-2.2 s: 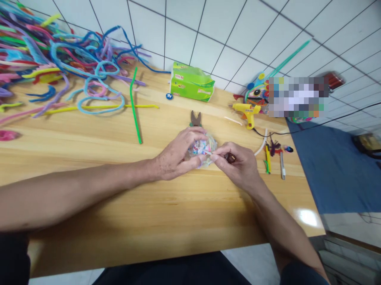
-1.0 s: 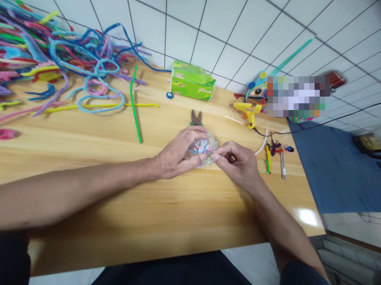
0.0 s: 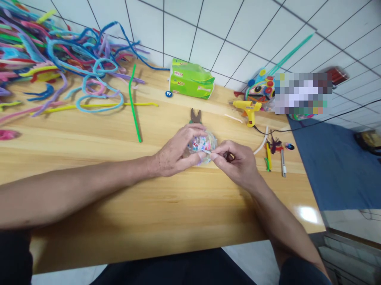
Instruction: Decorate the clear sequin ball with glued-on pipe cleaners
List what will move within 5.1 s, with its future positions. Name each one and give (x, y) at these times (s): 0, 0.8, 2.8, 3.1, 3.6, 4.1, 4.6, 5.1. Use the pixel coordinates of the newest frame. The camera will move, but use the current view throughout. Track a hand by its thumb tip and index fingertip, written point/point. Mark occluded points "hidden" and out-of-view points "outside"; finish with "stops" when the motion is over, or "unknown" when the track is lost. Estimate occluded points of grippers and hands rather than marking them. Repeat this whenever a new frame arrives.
clear sequin ball: (202, 147) (202, 145) hidden (203, 139) (203, 140) (202, 142) (200, 141) (200, 143)
short purple pipe cleaner: (206, 151) (208, 146) (203, 136) (203, 136) (204, 139) (203, 146) (200, 138) (199, 140)
right hand: (211, 155)/(213, 160) (215, 149)/(217, 152) (212, 151)/(211, 152) (213, 153)/(207, 153) (213, 154)/(207, 152) (208, 157)/(201, 149) (204, 156)/(211, 130) (200, 157)/(207, 136)

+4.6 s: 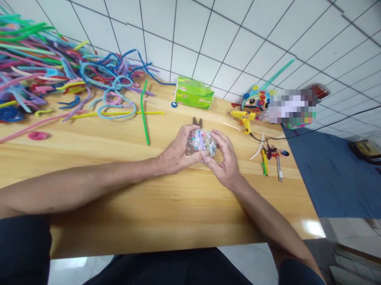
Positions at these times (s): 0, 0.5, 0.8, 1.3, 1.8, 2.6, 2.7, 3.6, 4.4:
clear sequin ball: (202, 144) (201, 146) (202, 148) (202, 151) stops
short purple pipe cleaner: (202, 142) (201, 143) (202, 146) (201, 149) (201, 153) stops
left hand: (206, 154)/(199, 130) (204, 154)/(203, 133) (203, 155)/(205, 137) (202, 155)/(205, 140) (201, 153)/(205, 139) (202, 163)/(205, 140) (202, 161)/(204, 140) (201, 153)/(203, 141) (205, 166)/(206, 144)
right hand: (205, 158)/(211, 134) (201, 159)/(207, 139) (202, 159)/(208, 143) (201, 160)/(207, 147) (205, 158)/(207, 147) (204, 161)/(206, 147) (204, 162)/(205, 148) (198, 165)/(205, 148) (201, 162)/(208, 150)

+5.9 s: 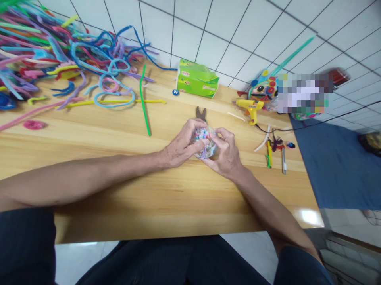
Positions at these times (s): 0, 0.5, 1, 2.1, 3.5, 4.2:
short purple pipe cleaner: (204, 146) (205, 146) (204, 144) (209, 137) (210, 138) (212, 139)
left hand: (207, 143)/(207, 128) (206, 141)/(206, 127) (207, 141)/(207, 126) (207, 151)/(207, 121) (211, 141)/(207, 117) (209, 157)/(210, 120)
right hand: (201, 154)/(209, 135) (206, 155)/(209, 132) (205, 155)/(209, 132) (204, 154)/(209, 124) (208, 152)/(212, 125) (210, 153)/(215, 130)

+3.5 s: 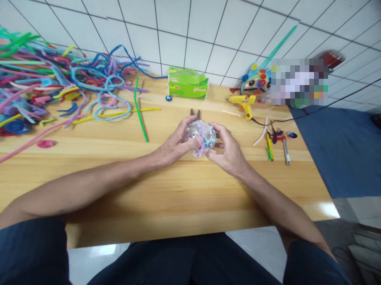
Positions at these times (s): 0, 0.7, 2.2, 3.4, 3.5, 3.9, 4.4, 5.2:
left hand: (203, 140)/(199, 118) (204, 156)/(202, 120) (204, 148)/(200, 118) (207, 153)/(200, 124) (206, 153)/(200, 124) (206, 154)/(201, 125) (205, 155)/(201, 125) (205, 158)/(201, 118)
right hand: (203, 151)/(204, 124) (205, 152)/(208, 129) (203, 150)/(206, 125) (205, 148)/(209, 130) (204, 148)/(209, 130) (206, 149)/(209, 132) (206, 149)/(209, 131) (207, 149)/(209, 121)

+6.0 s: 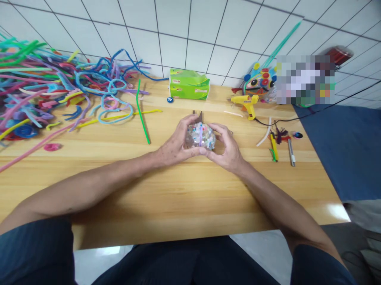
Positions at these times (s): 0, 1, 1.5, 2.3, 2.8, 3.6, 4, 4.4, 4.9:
short purple pipe cleaner: (201, 135) (201, 138) (202, 140) (199, 143) (199, 146) (199, 137) (199, 133) (200, 132) (202, 137)
left hand: (205, 156)/(201, 120) (206, 148)/(205, 127) (207, 148)/(206, 129) (203, 143)/(204, 132) (200, 139)/(202, 133) (201, 144)/(197, 127) (205, 141)/(202, 123) (205, 149)/(202, 119) (205, 150)/(203, 121)
right hand: (202, 152)/(207, 126) (188, 159)/(211, 123) (194, 151)/(209, 126) (191, 151)/(207, 126) (189, 149)/(206, 126) (191, 149)/(205, 127) (192, 149)/(210, 124) (192, 151)/(213, 122) (202, 152)/(214, 123)

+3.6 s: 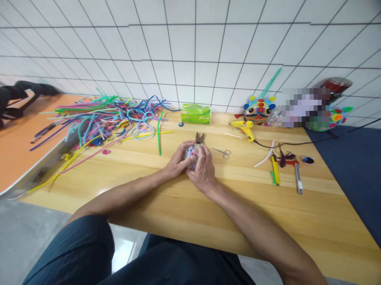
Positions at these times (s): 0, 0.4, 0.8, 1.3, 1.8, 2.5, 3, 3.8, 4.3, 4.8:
clear sequin ball: (192, 157) (194, 153) (196, 151) (198, 153) (195, 152) stops
yellow hot glue gun: (244, 127) (244, 127) (244, 127) (244, 127) (244, 127) (243, 127) (253, 123) (226, 165) (228, 159) (227, 159)
left hand: (194, 158)/(194, 145) (197, 156)/(198, 142) (198, 162)/(199, 139) (198, 164)/(198, 141) (198, 165)/(198, 140) (198, 162)/(198, 140) (200, 165)/(198, 139) stops
right hand: (189, 162)/(197, 145) (190, 162)/(201, 143) (192, 165)/(207, 142) (200, 166)/(210, 143) (194, 163)/(203, 140) (237, 134)/(247, 127) (245, 130)/(249, 127) (224, 161)/(218, 149) (223, 157)/(216, 145) (223, 158)/(215, 146)

